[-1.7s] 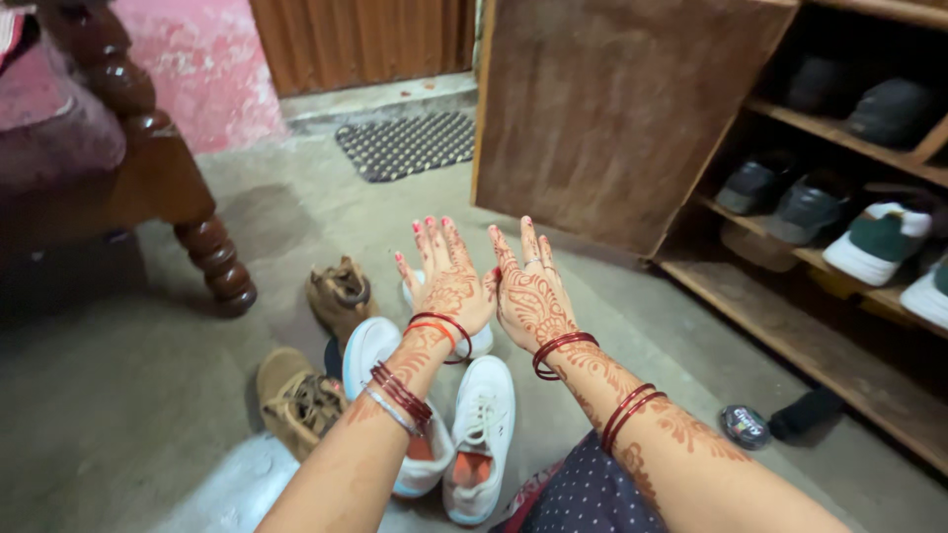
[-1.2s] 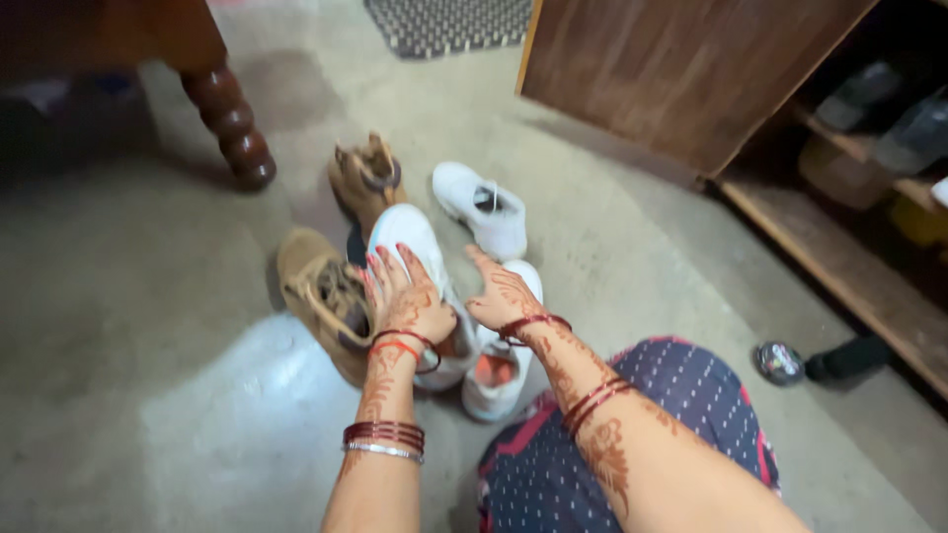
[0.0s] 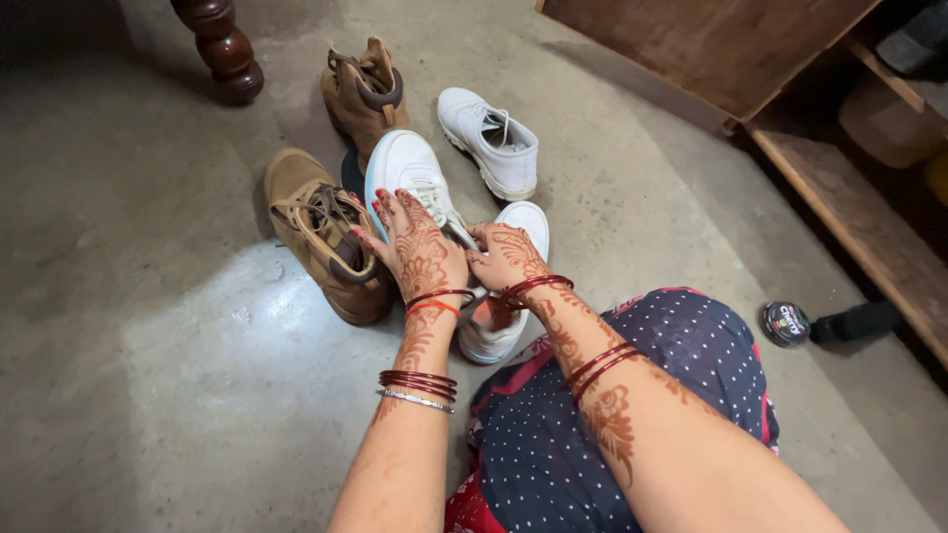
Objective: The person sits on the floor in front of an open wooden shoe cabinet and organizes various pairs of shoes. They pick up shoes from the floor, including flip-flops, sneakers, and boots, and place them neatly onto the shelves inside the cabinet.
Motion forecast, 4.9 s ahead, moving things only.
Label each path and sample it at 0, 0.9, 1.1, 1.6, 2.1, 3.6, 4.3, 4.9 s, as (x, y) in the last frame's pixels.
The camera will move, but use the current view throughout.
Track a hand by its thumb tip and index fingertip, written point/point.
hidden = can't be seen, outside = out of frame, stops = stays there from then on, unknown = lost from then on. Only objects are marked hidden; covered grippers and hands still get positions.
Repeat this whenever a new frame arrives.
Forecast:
white sneaker with orange insole: (421, 210) (507, 184) (559, 156) (729, 107) (796, 147) (813, 129) (781, 120) (784, 108)
left hand: (434, 232)/(398, 192) (488, 185)/(452, 133) (536, 160)/(507, 97) (699, 120)/(679, 48) (786, 156)/(756, 108) (796, 147)/(765, 132) (768, 114)/(755, 101) (782, 98)/(770, 92)
right hand: (469, 253)/(466, 233) (536, 214)/(533, 193) (572, 193)/(570, 175) (750, 138)/(736, 153) (807, 172)/(797, 189) (819, 149)/(817, 160) (793, 127)/(791, 143) (792, 111)/(792, 132)

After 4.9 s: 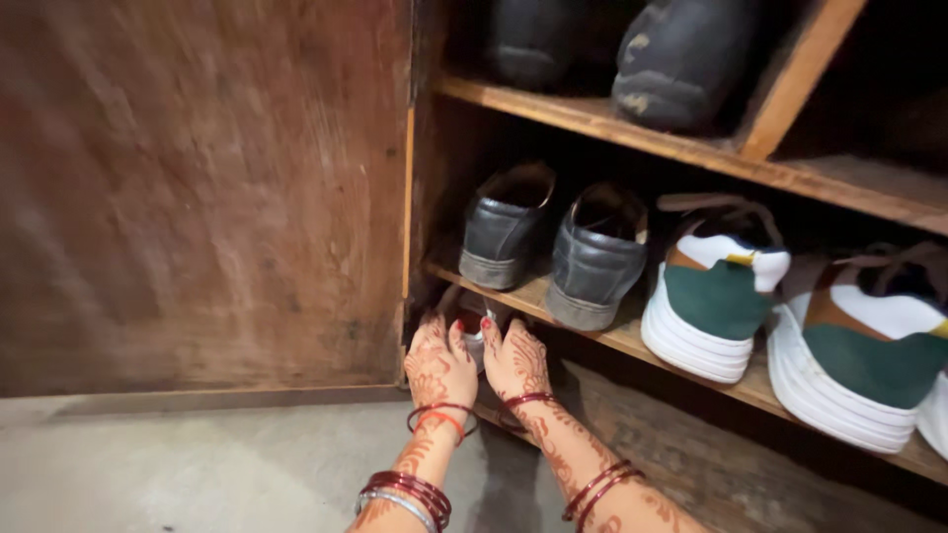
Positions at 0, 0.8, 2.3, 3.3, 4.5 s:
left hand: (457, 326)/(443, 315) (498, 441)/(359, 328) unknown
right hand: (487, 321)/(508, 335) (509, 393)/(568, 301) unknown

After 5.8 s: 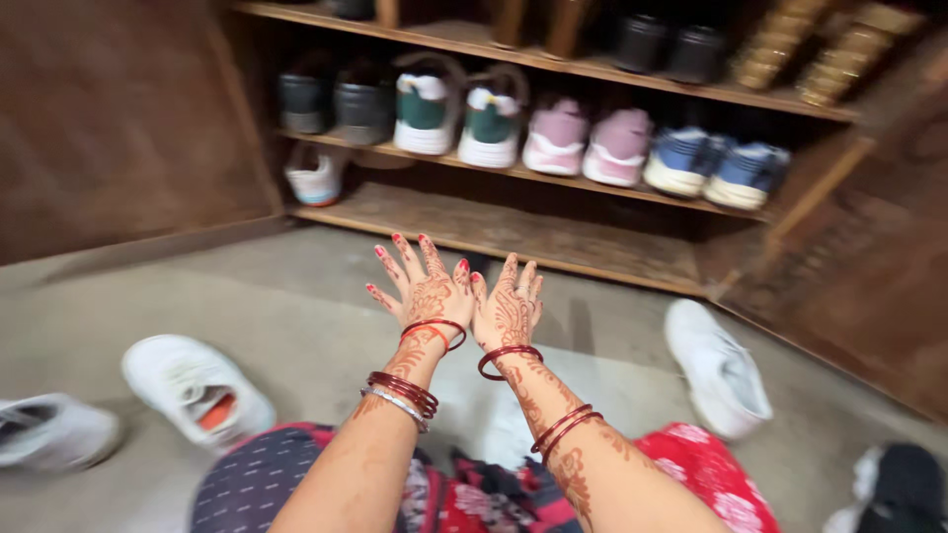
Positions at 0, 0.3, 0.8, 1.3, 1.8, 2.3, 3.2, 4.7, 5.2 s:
white sneaker with orange insole: (197, 392) (197, 392) (197, 392) (197, 392) (197, 392) (192, 388) (193, 391) (197, 379) (199, 291)
plain white canvas shoe: (53, 434) (53, 434) (53, 434) (53, 434) (53, 434) (53, 417) (140, 393) (123, 402) (88, 365)
left hand: (464, 268)/(421, 234) (586, 280)/(547, 246) (544, 265)/(497, 229) (219, 264)/(122, 245) (66, 388)/outside (93, 409)/(13, 467) (101, 435)/(61, 430) (118, 455)/(67, 436) (178, 328)/(134, 321)
right hand: (475, 279)/(517, 253) (588, 291)/(631, 274) (547, 275)/(597, 256) (269, 260)/(320, 213) (124, 376)/(177, 323) (131, 418)/(165, 371) (185, 396)/(216, 351) (223, 392)/(233, 390) (232, 335)/(244, 339)

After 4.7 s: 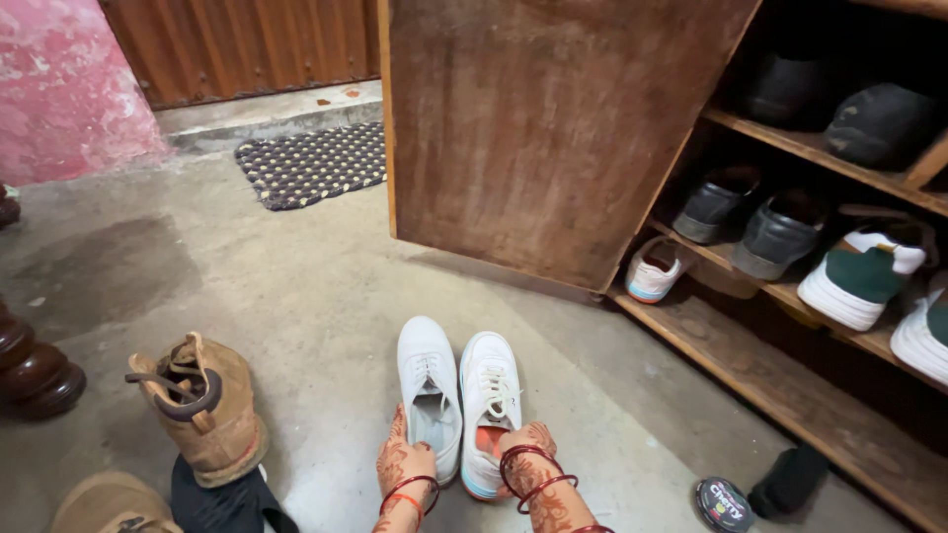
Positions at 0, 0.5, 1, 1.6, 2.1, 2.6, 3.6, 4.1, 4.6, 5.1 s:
white sneaker with orange insole: (490, 412) (542, 343) (659, 338) (718, 313) (708, 298) stops
plain white canvas shoe: (428, 394) (425, 361) stops
left hand: (419, 444)/(396, 405) (531, 375)/(496, 347) (641, 373)/(624, 349) (704, 319)/(695, 305) (694, 297)/(683, 285) (691, 286)/(672, 285) (710, 286)/(673, 269) (695, 273)/(646, 239) (528, 307)/(476, 276) (433, 388)/(381, 376)
right hand: (506, 439)/(509, 439) (539, 391)/(540, 398) (651, 390)/(662, 389) (709, 338)/(720, 342) (702, 310)/(715, 316) (701, 295)/(711, 302) (705, 299)/(739, 304) (691, 284)/(731, 281) (532, 309)/(581, 307) (450, 380)/(501, 378)

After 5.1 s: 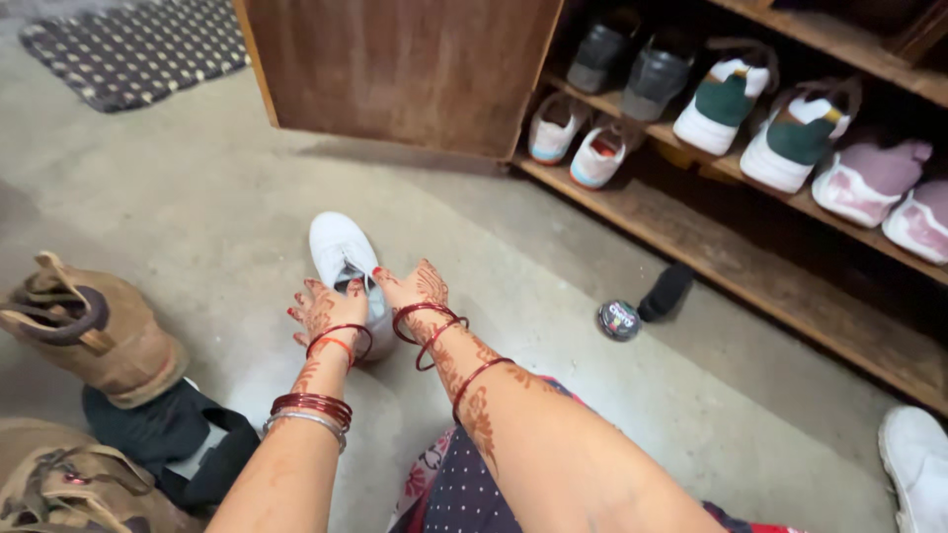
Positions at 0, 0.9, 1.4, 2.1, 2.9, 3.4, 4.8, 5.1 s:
plain white canvas shoe: (350, 274) (369, 276) (394, 251) (548, 204) (688, 244) (695, 242) (684, 223) (708, 221)
left hand: (359, 281)/(304, 280) (361, 314)/(347, 292) (380, 293)/(365, 267) (530, 228)/(525, 206) (660, 266)/(652, 244) (667, 257)/(657, 238) (676, 220)/(645, 214) (722, 212)/(677, 192)
right hand: (375, 272)/(426, 264) (392, 313)/(402, 315) (411, 296)/(415, 300) (566, 246)/(564, 259) (702, 281)/(697, 296) (715, 261)/(711, 276) (701, 227)/(706, 242) (719, 228)/(731, 240)

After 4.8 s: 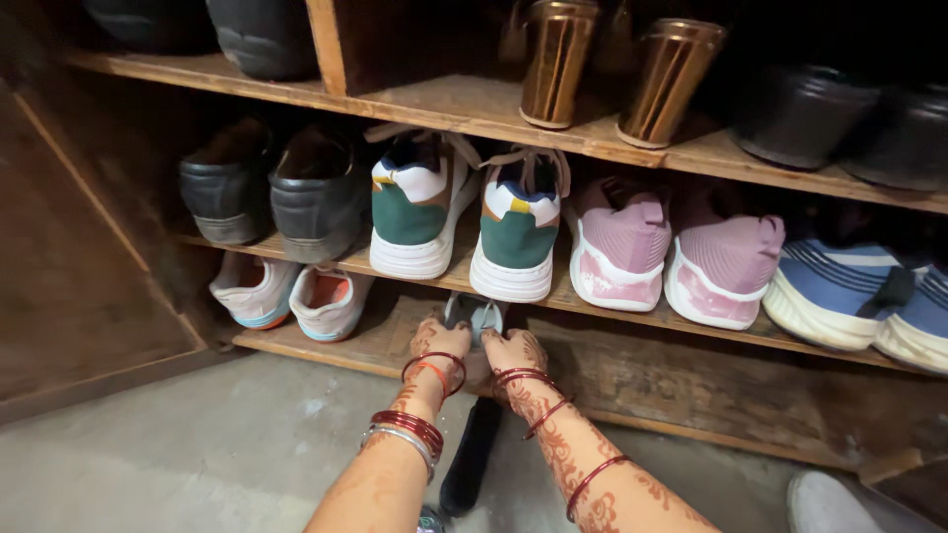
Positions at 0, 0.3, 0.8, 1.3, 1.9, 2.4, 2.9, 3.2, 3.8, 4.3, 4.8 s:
plain white canvas shoe: (829, 508) (829, 508) (829, 508) (829, 508) (787, 508) (776, 494) (767, 498) (752, 498) (576, 456) (437, 421) (415, 367)
left hand: (464, 319)/(430, 318) (491, 316)/(431, 302) (683, 412)/(604, 379) outside/(810, 485) outside outside outside outside outside outside/(422, 530) (370, 413)/(368, 380)
right hand: (487, 329)/(508, 336) (502, 330)/(532, 328) (693, 424)/(739, 405) outside outside outside outside outside outside (482, 521)/(510, 509) (421, 453)/(441, 411)

